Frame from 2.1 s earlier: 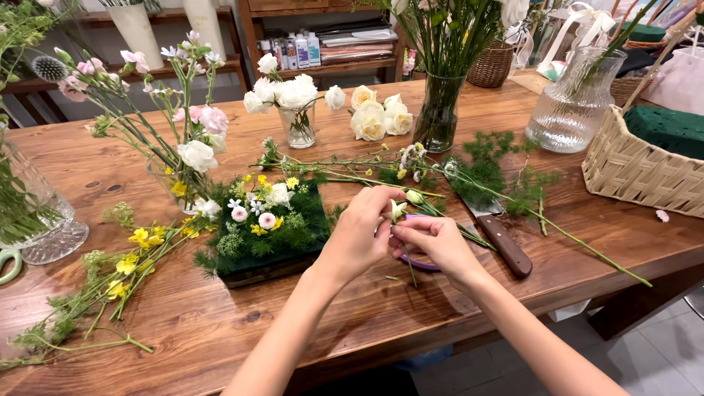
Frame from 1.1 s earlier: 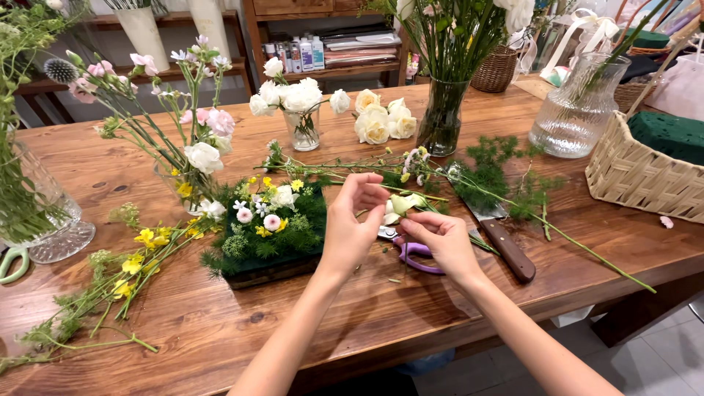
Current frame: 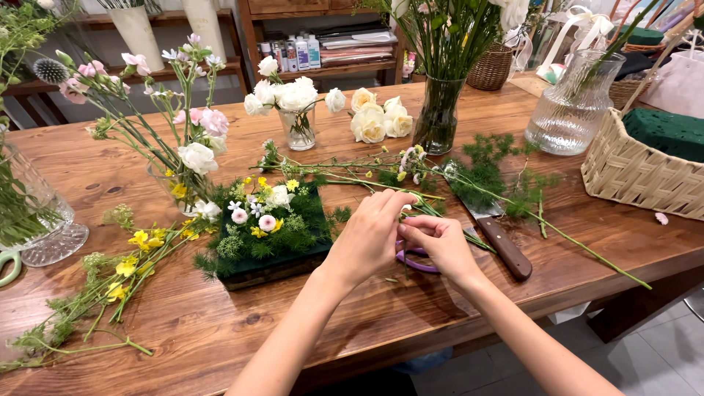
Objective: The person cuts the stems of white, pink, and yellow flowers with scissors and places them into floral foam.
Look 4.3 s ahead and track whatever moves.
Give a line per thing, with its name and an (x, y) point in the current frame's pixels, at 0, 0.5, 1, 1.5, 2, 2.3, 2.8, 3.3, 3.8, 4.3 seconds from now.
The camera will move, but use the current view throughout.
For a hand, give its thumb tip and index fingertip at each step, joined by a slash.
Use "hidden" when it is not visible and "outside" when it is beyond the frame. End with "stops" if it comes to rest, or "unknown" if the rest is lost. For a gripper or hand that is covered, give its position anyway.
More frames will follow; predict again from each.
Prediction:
large cream-white lisianthus flower: (401, 218) (404, 212) (407, 207) (376, 219) (318, 233) (304, 211) (293, 182) (296, 196) (315, 193) (303, 193)
left hand: (393, 224)/(420, 204) (408, 225)/(426, 222) (378, 204)/(380, 200) (370, 240)/(367, 236) (309, 244)/(318, 253) (298, 227)/(308, 229) (286, 199)/(284, 198) (287, 212)/(286, 210) (202, 178)/(199, 166) (180, 213)/(177, 204)
right hand: (396, 227)/(394, 221) (404, 233)/(403, 231) (406, 218)/(402, 210) (375, 228)/(373, 221) (358, 231)/(352, 226) (384, 240)/(378, 234) (364, 224)/(358, 219) (301, 216)/(310, 221) (301, 214)/(311, 221) (296, 219)/(301, 219)

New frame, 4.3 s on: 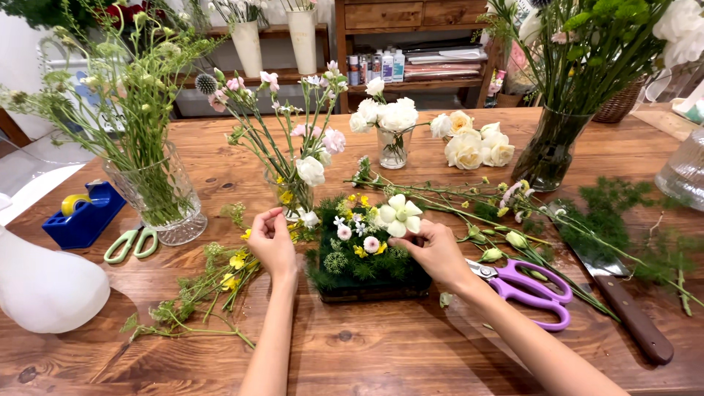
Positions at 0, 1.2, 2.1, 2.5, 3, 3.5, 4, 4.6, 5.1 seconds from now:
large cream-white lisianthus flower: (400, 216) (391, 224) (393, 226) (392, 232) stops
purple-handled scissors: (520, 289) (520, 289) (520, 289) (520, 289) (520, 289) (520, 289) (545, 312) (510, 306) (501, 303)
small pale green lisianthus bloom: (475, 233) (475, 233) (475, 233) (475, 233) (475, 233) (475, 233) (475, 229) (396, 220) (317, 212)
left hand: (283, 216)/(282, 208) (290, 221)/(290, 214) (291, 223)/(291, 214) (290, 223)/(291, 215) (284, 182)/(285, 178) (462, 205)/(462, 205) (457, 232)/(455, 228) (445, 169)/(446, 163) (313, 226)/(309, 216)
right hand: (391, 241)/(396, 242) (394, 253)/(393, 253) (389, 249)/(407, 255) (396, 251)/(407, 256) (482, 230)/(470, 218) (525, 316)/(505, 265) (537, 322)/(515, 288) (506, 313)/(487, 283) (500, 314)/(486, 285)

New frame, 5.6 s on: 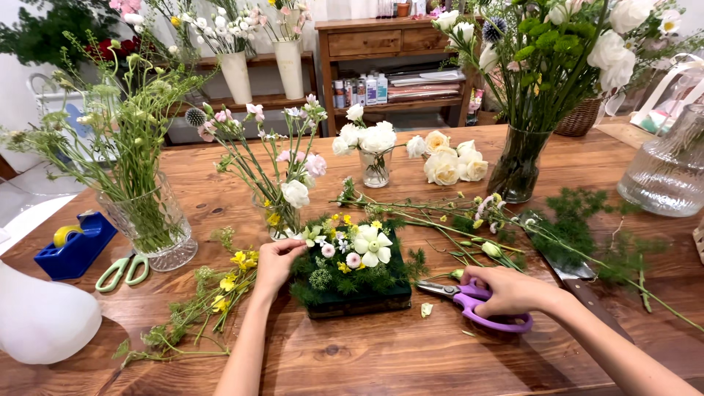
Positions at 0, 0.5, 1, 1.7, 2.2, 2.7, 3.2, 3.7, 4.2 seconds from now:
purple-handled scissors: (475, 300) (474, 300) (473, 293) (522, 235) (612, 249) (566, 255) (575, 247) (579, 250) (602, 263)
small pale green lisianthus bloom: (311, 235) (311, 230) (297, 222) (462, 202) (480, 286) stops
left hand: (307, 247)/(307, 239) (309, 241)/(307, 237) (300, 236)/(300, 230) (442, 211)/(448, 206) (459, 220)/(455, 218) (447, 209)/(444, 205) (474, 206)/(472, 200) (492, 207)/(495, 204) (523, 227)/(527, 228)
right hand: (480, 315)/(467, 290) (480, 315)/(467, 290) (472, 303)/(464, 282) (496, 230)/(500, 229) (583, 257)/(593, 234) (551, 264)/(550, 239) (562, 254)/(564, 232) (564, 261)/(575, 238) (582, 270)/(585, 253)

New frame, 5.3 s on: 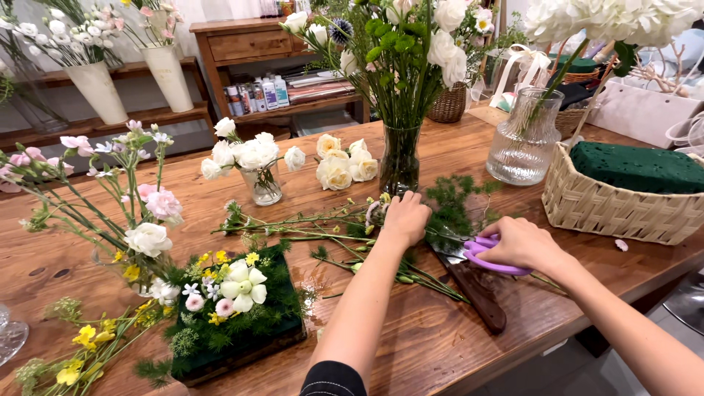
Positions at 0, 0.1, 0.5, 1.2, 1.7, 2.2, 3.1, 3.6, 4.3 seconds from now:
purple-handled scissors: (481, 250) (479, 248) (477, 245) (477, 214) (322, 225) (319, 232) (350, 218) (349, 265) (340, 273)
small white button flower: hidden hidden hidden hidden (271, 236) (284, 225) (303, 198) (155, 259) (183, 269)
left hand: (422, 226)/(423, 220) (422, 227)/(424, 221) (420, 226)/(420, 209) (384, 186)/(385, 175) (286, 227)/(288, 215) (281, 217)/(288, 206) (318, 209)/(314, 214) (168, 265)/(170, 266) (191, 281)/(190, 273)
right hand: (470, 259)/(472, 240) (472, 259)/(473, 239) (467, 255)/(472, 235) (449, 228)/(465, 203) (294, 239)/(305, 209) (294, 251)/(303, 220) (318, 219)/(333, 205) (325, 278)/(334, 259) (324, 289)/(325, 269)

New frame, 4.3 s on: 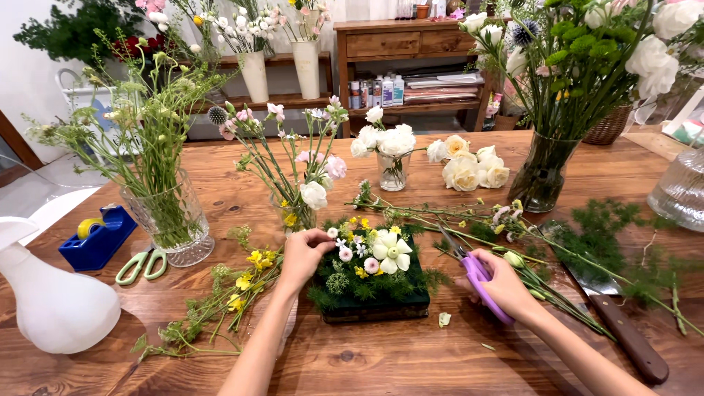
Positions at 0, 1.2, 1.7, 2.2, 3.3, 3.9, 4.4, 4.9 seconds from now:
purple-handled scissors: (476, 275) (478, 274) (481, 273) (486, 273) (490, 271) (511, 262) (478, 269) (511, 270)
left hand: (336, 245)/(337, 238) (334, 243)/(335, 240) (334, 249)/(335, 241) (333, 248)/(334, 243) (332, 247)/(334, 246) (318, 239)/(316, 234) (270, 217)/(264, 214) (253, 185)/(255, 189)
right hand: (458, 285)/(459, 267) (459, 285)/(462, 268) (460, 283)/(464, 266) (465, 283)/(467, 264) (469, 281)/(470, 262) (482, 272)/(488, 254) (462, 284)/(462, 261) (485, 281)/(488, 252)

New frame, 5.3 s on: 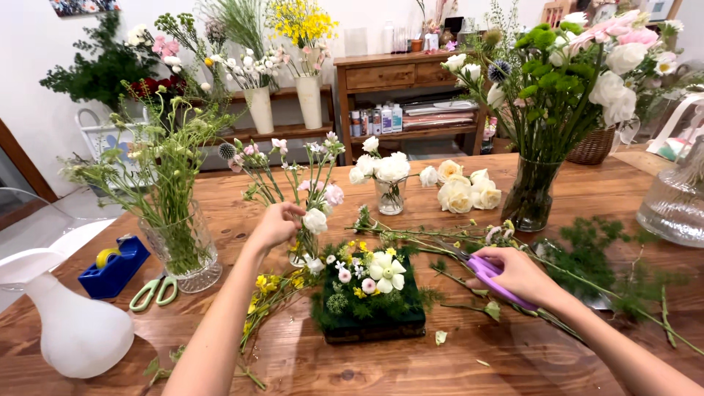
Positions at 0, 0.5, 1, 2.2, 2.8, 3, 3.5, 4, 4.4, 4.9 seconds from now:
purple-handled scissors: (487, 274) (467, 266) (443, 241) (330, 222) (298, 210) (301, 227) (397, 240) (504, 318) (502, 328) (505, 332)
pale pink carnation: (333, 195) (333, 195) (281, 182) (268, 181) (223, 146) (237, 159) (236, 224) (275, 259) (306, 287) (338, 297)
left hand: (292, 231)/(303, 215) (327, 208)/(328, 203) (294, 197)/(289, 196) (286, 199)/(285, 197) (247, 165)/(249, 170) (252, 183)/(251, 188) (246, 246)/(245, 245) (287, 277)/(286, 274) (320, 296)/(317, 283) (347, 305)/(344, 303)
right hand: (465, 289)/(466, 263) (444, 279)/(446, 254) (418, 259)/(423, 238) (334, 229)/(325, 210) (302, 220)/(291, 202) (293, 237)/(288, 228) (379, 273)/(379, 248) (480, 329)/(484, 306) (484, 339)/(489, 320) (486, 344)/(491, 324)

